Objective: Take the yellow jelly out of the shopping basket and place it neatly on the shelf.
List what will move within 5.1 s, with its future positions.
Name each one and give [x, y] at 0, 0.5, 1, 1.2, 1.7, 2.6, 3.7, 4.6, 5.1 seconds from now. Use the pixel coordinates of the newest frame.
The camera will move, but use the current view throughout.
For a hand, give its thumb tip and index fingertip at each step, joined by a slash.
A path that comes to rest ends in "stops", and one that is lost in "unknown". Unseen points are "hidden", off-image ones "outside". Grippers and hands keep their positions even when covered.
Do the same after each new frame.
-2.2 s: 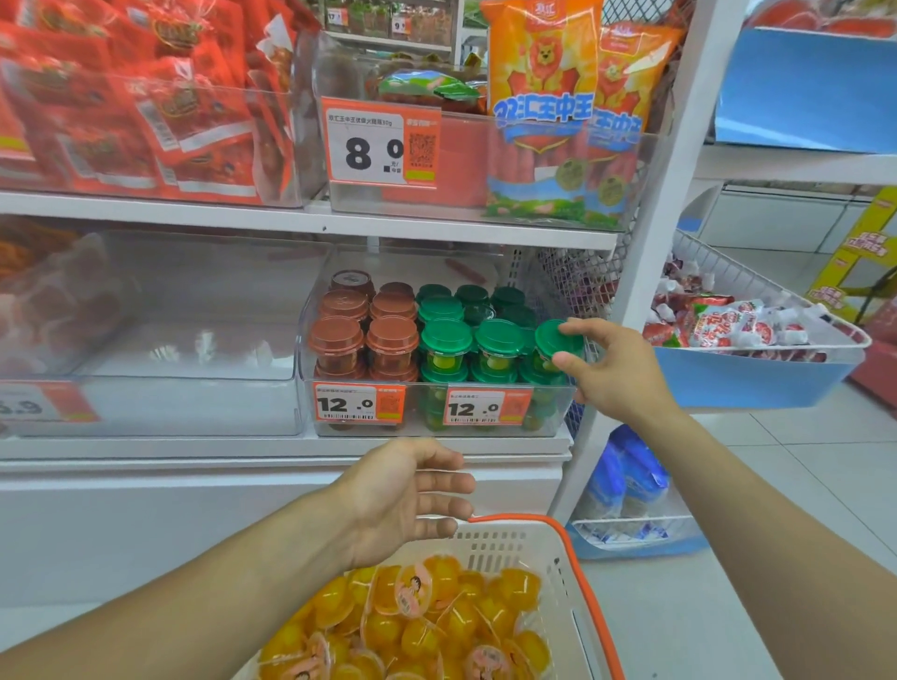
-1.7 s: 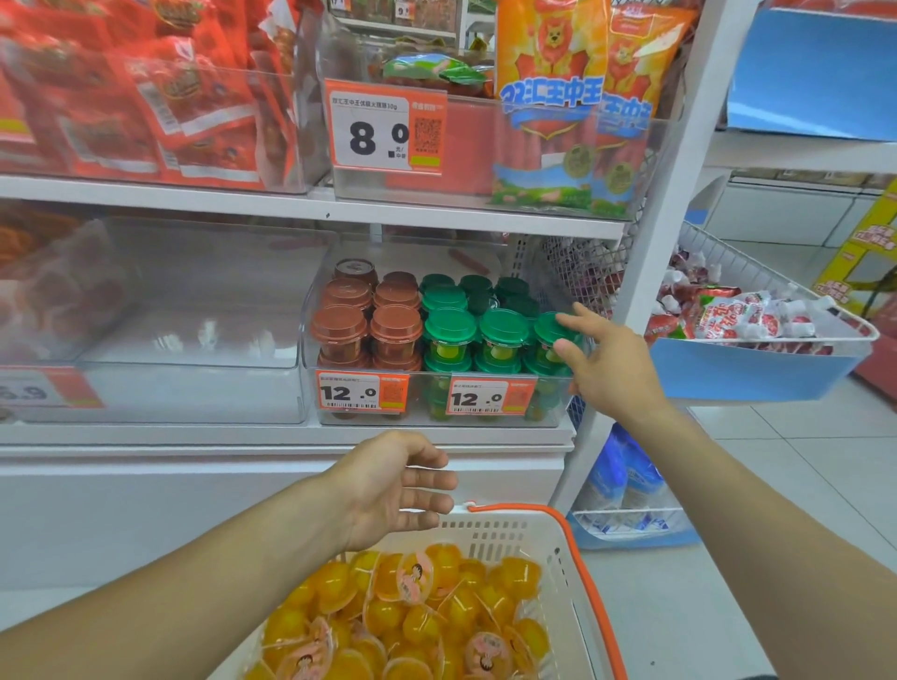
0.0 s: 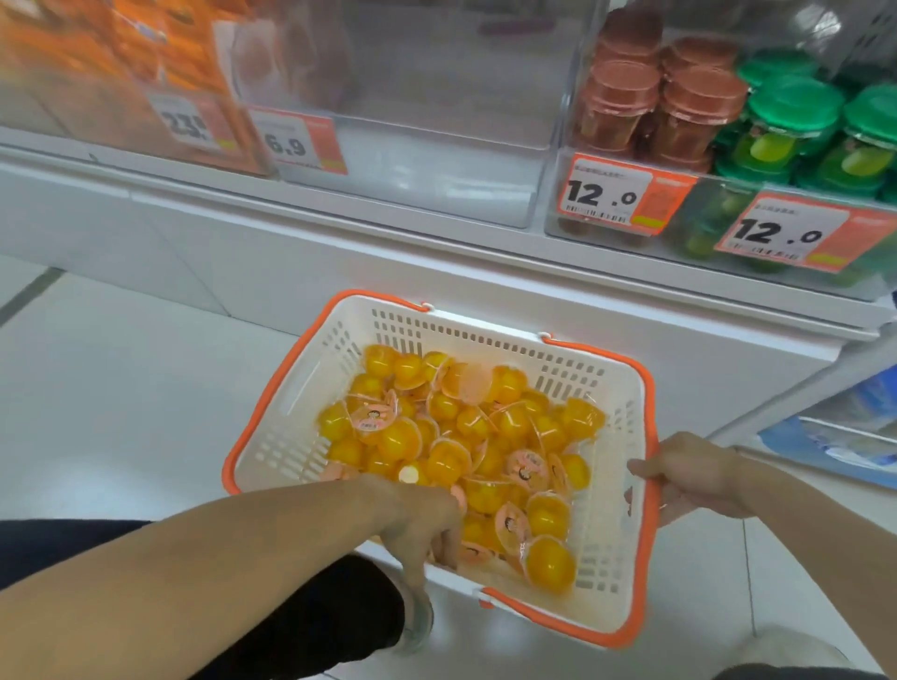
white shopping basket with orange handles: [448, 460] [351, 425] [334, 440] [328, 434] [346, 317] stops
yellow jelly cup: hidden hidden hidden hidden hidden [391, 348] [333, 220] [399, 94] [399, 101]
yellow jelly cup: hidden hidden hidden hidden hidden [321, 338] [212, 248] [234, 128] [212, 120]
right hand: [631, 468]/[622, 467] [501, 434]/[497, 430] unknown

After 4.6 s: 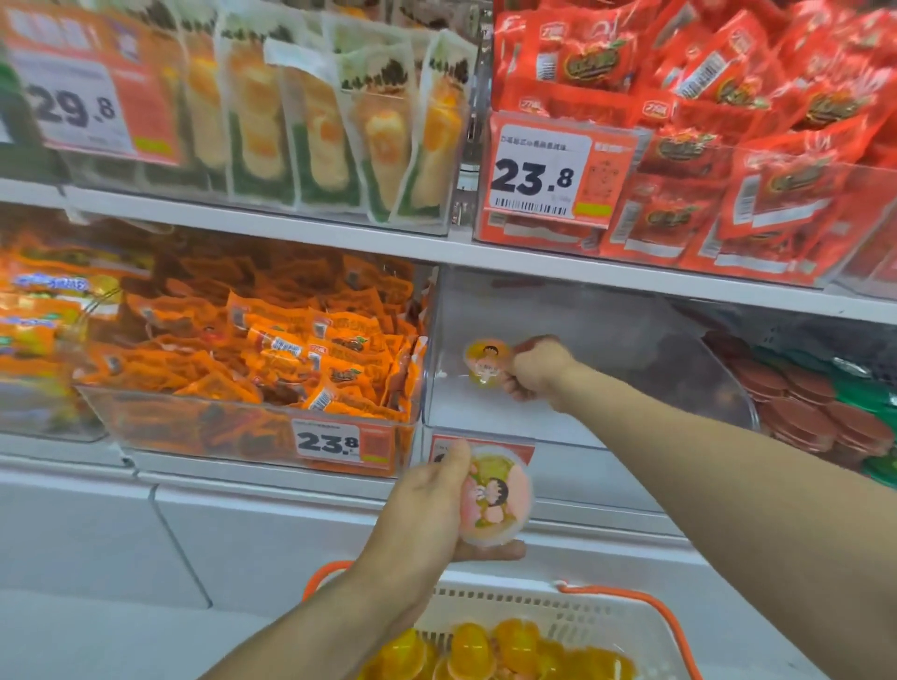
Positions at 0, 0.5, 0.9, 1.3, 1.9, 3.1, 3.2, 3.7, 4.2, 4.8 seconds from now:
yellow jelly cup: [488, 363] [459, 353] [459, 349] stops
yellow jelly cup: [491, 495] [469, 490] [479, 488] [504, 472] [510, 360] [462, 378] stops
left hand: [476, 439]/[510, 483] [446, 432]/[474, 477] [444, 448]/[481, 478] [468, 445]/[484, 458] [485, 452]/[483, 440] [476, 473]/[467, 465] [475, 477]/[467, 467] [462, 584]/[453, 573] outside outside
right hand: [507, 368]/[503, 370] [471, 346]/[476, 353] [485, 338]/[486, 358] [511, 472]/[524, 469] [531, 360]/[531, 364] [479, 363]/[482, 374] [496, 365]/[498, 376] [547, 648]/[549, 677] outside outside

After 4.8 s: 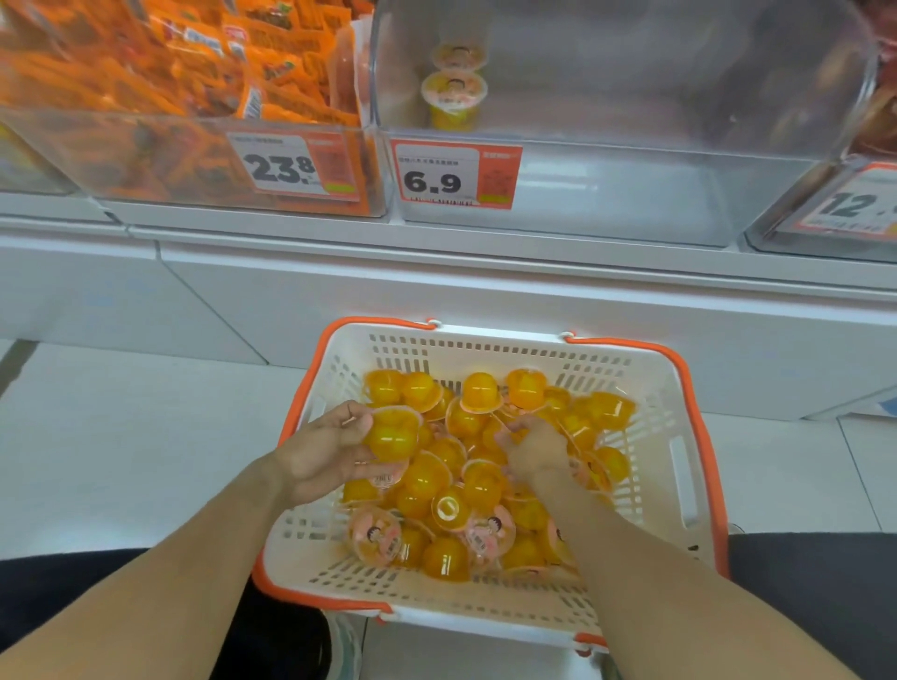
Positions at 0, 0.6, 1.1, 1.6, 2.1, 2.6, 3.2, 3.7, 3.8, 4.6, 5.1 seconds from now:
yellow jelly cup: [513, 436] [435, 326] [377, 207] [413, 155] [462, 133] [442, 131] stops
yellow jelly cup: [394, 433] [355, 401] [311, 315] [335, 293] [384, 290] [370, 288] [353, 216] [441, 208] [458, 194] [545, 96] [514, 74]
left hand: [379, 422]/[381, 423] [425, 319]/[414, 395] [368, 194]/[378, 281] [364, 118]/[407, 232] [388, 206]/[403, 223] [377, 203]/[394, 216] [335, 167]/[340, 135] [405, 120]/[398, 103] [442, 145]/[454, 140] [433, 185]/[418, 60] [438, 203]/[425, 99]
right hand: [497, 433]/[505, 431] [457, 339]/[450, 319] [427, 282]/[386, 218] [457, 132]/[468, 139] [492, 141]/[491, 145] [463, 133]/[473, 145] [381, 102]/[409, 131] [448, 230]/[457, 181] [483, 210]/[479, 150] [565, 80]/[555, 76] [536, 38]/[540, 66]

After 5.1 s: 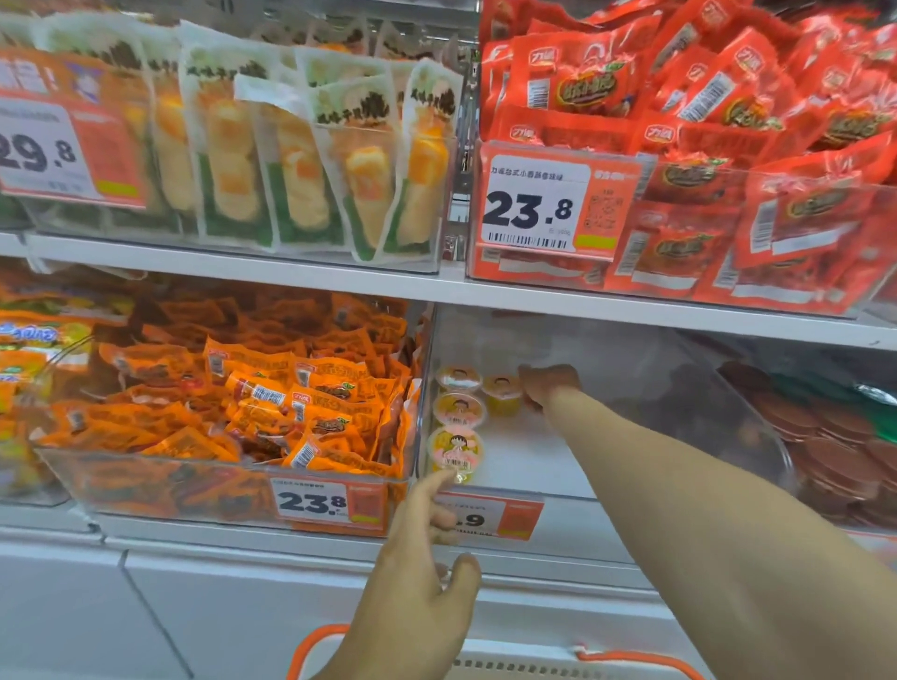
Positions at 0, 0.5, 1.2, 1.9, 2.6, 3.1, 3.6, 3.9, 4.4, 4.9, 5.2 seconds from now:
yellow jelly cup: hidden hidden hidden hidden outside outside outside outside [600, 611] [516, 585] [480, 522]
yellow jelly cup: hidden hidden hidden hidden hidden hidden hidden outside outside outside [439, 615]
left hand: [469, 549]/[463, 466] [469, 551]/[465, 472] [470, 549]/[463, 469] [456, 603]/[474, 607] outside unknown
right hand: [519, 371]/[524, 390] [509, 390]/[521, 401] [508, 385]/[518, 397] [516, 613]/[514, 610] outside outside outside outside [537, 589]/[561, 534] [545, 580]/[548, 548] [507, 535]/[521, 505]

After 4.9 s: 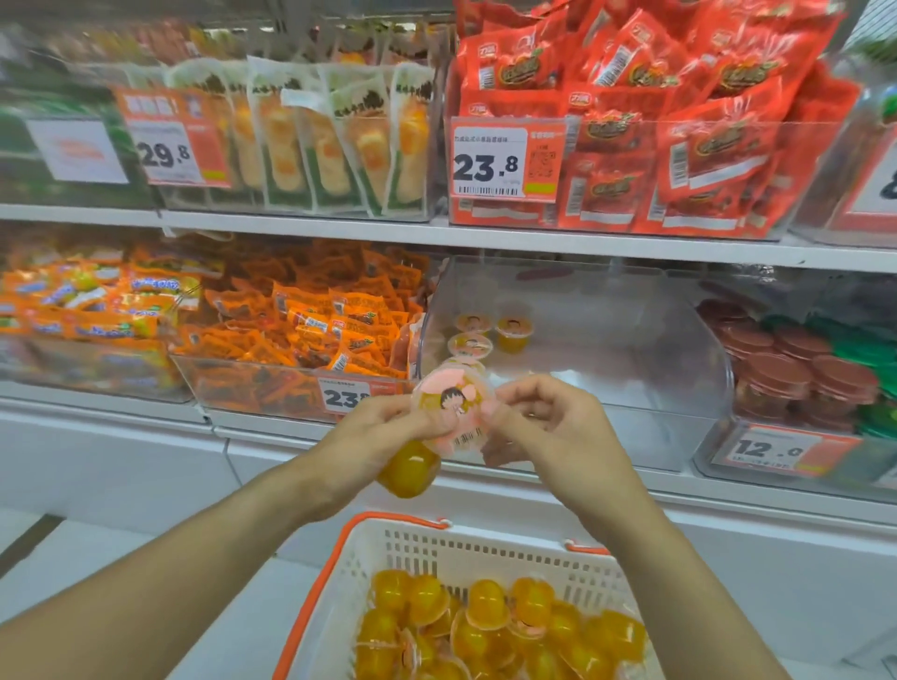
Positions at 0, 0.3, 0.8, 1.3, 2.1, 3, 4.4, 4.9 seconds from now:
yellow jelly cup: [453, 407] [440, 378] [518, 360] [507, 353] stops
yellow jelly cup: [408, 468] [425, 445] [466, 454] [467, 455] [468, 459] [478, 424] [508, 377] [508, 377]
left hand: [457, 418]/[456, 430] [449, 367]/[458, 385] [430, 396]/[430, 419] [442, 394]/[429, 416] [443, 402]/[457, 417] [487, 394]/[467, 366] [473, 435]/[472, 393] [485, 606]/[477, 589]
right hand: [478, 413]/[489, 401] [461, 392]/[479, 381] [530, 369]/[526, 375] [521, 360]/[519, 369] [546, 316]/[545, 333] [484, 377]/[489, 404] [527, 336]/[541, 346] [558, 594]/[563, 592]

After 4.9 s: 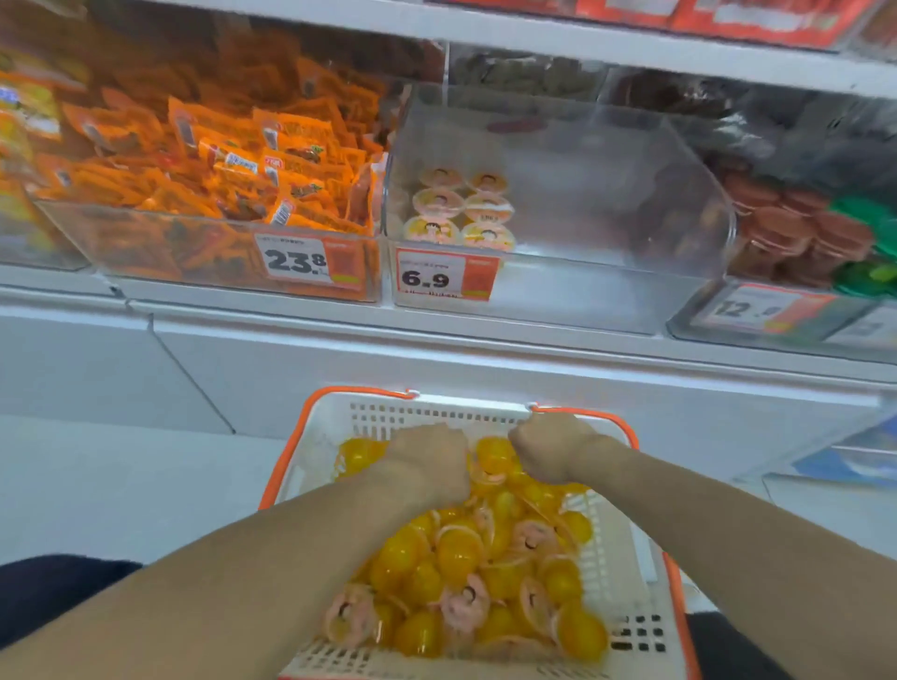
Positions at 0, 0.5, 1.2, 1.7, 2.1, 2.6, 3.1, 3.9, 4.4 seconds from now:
yellow jelly cup: hidden hidden [502, 464] [441, 384] [410, 333] [455, 246] [547, 200] [529, 183] [527, 152]
yellow jelly cup: hidden [401, 537] [416, 514] [404, 458] [339, 391] [403, 331] [417, 268] [419, 247] [475, 243]
left hand: [461, 466]/[451, 452] [429, 548]/[390, 509] [393, 470]/[434, 487] [408, 370]/[457, 415] [400, 308]/[431, 345] [432, 225]/[472, 276] [414, 226]/[441, 238] [393, 194]/[444, 218] [451, 219]/[477, 224]
right hand: [525, 450]/[529, 448] [490, 476]/[510, 465] [476, 446]/[503, 451] [434, 425]/[439, 367] [402, 394]/[416, 322] [483, 260]/[494, 254] [552, 209]/[543, 208] [553, 176]/[551, 194] [494, 259]/[479, 309]

